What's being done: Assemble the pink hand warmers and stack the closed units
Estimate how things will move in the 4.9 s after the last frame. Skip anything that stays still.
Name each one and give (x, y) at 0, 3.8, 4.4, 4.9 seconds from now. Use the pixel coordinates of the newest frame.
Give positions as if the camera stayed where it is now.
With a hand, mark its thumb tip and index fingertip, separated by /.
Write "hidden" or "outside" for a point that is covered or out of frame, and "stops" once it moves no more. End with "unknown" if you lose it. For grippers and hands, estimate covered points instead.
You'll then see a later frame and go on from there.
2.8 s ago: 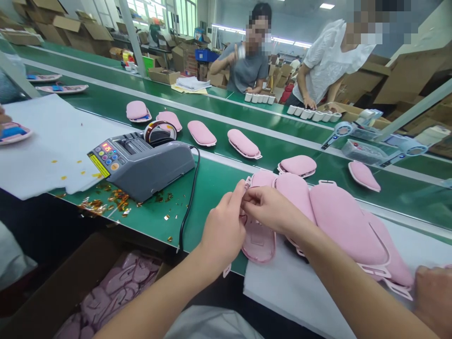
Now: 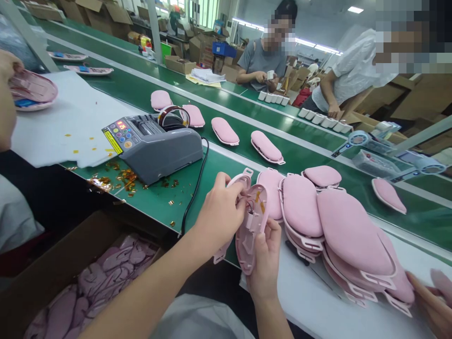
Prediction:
pink hand warmer: (244, 222) (256, 290) (243, 308) (223, 332)
right hand: (258, 231)/(260, 219) (308, 245)/(278, 248) (309, 237)/(282, 273) (264, 259)/(245, 283)

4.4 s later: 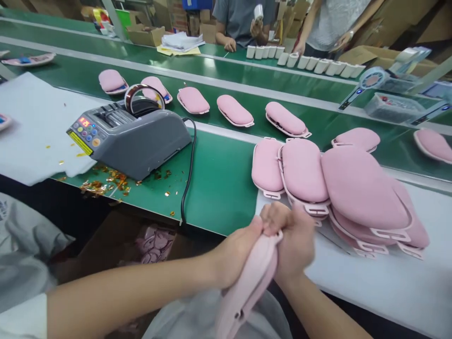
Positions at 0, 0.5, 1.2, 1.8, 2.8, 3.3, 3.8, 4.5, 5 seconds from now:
pink hand warmer: (247, 282) (232, 306) (260, 230) (259, 226) (265, 110) (285, 103) stops
pink hand warmer: (234, 111) (234, 111) (234, 111) (234, 111) (232, 116) (231, 121) (243, 223) stops
right hand: (306, 209)/(279, 249) (258, 240)/(240, 265) (276, 235)/(278, 222) (280, 240)/(279, 223) (273, 102)/(276, 103) (203, 135)/(227, 71) (280, 214)/(281, 197) (270, 223)/(260, 224) (259, 204)/(259, 220)

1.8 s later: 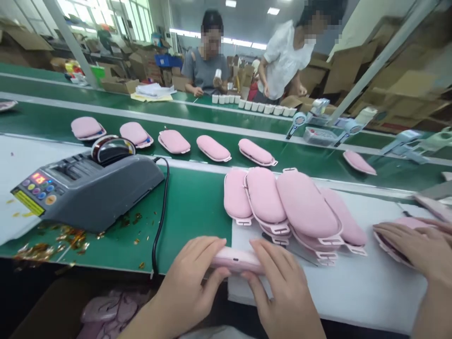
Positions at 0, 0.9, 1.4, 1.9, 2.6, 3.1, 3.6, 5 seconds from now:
pink hand warmer: (235, 260) (231, 146) (237, 150) stops
pink hand warmer: (213, 148) (204, 158) (195, 167) (219, 260) (222, 259) (219, 259) (221, 259) (227, 260)
right hand: (250, 271)/(248, 253) (235, 141)/(238, 142) (167, 188)/(188, 133) (250, 243)/(250, 225) (241, 255)/(233, 258) (229, 238)/(232, 254) (222, 248)/(214, 244) (223, 228)/(229, 239)

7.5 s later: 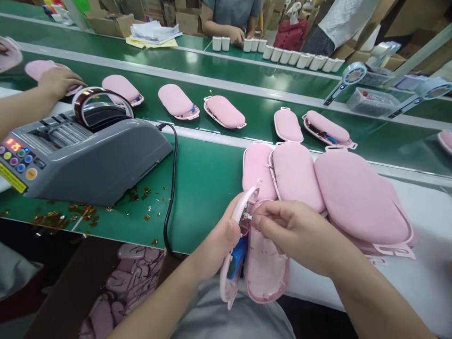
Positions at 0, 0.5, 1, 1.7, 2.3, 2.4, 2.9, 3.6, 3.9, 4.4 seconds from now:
pink hand warmer: (250, 250) (252, 251) (256, 252) (253, 257) (244, 238) (244, 240) (238, 235) (229, 225) (231, 223) (227, 213)
left hand: (233, 219)/(254, 190) (233, 219)/(253, 191) (245, 225)/(256, 192) (240, 215)/(253, 198) (230, 212)/(221, 188) (225, 211)/(216, 187) (213, 213)/(235, 190) (213, 204)/(227, 182) (213, 202)/(203, 165) (203, 208)/(200, 171)
right hand: (255, 222)/(263, 237) (260, 222)/(268, 241) (262, 224)/(276, 243) (277, 257)/(294, 223) (266, 239)/(263, 214) (265, 243)/(262, 215) (251, 249)/(258, 219) (239, 221)/(246, 206) (247, 215)/(252, 201) (231, 222)/(245, 202)

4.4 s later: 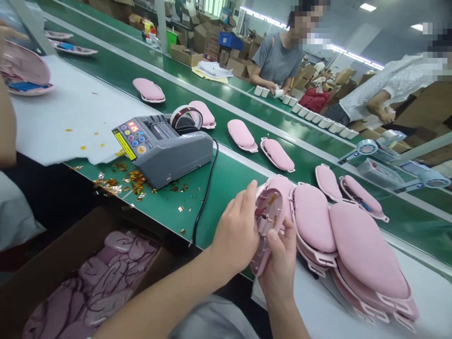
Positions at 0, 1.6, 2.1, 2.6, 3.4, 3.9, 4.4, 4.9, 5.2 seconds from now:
pink hand warmer: (266, 221) hidden (289, 273) (266, 297) (308, 297) (302, 294) (302, 303) (347, 143) (302, 150)
pink hand warmer: (242, 136) (242, 136) (242, 136) (242, 136) (242, 136) (242, 136) (242, 136) (242, 136) (267, 144)

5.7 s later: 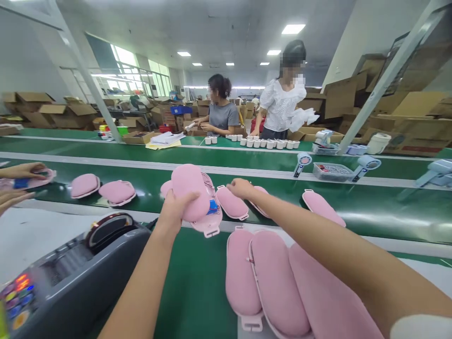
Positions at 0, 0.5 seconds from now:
pink hand warmer: (232, 202) (230, 231)
pink hand warmer: (194, 196) outside
left hand: (199, 193)/(187, 185) outside/(184, 305)
right hand: (223, 188)/(226, 188) (222, 316)/(216, 327)

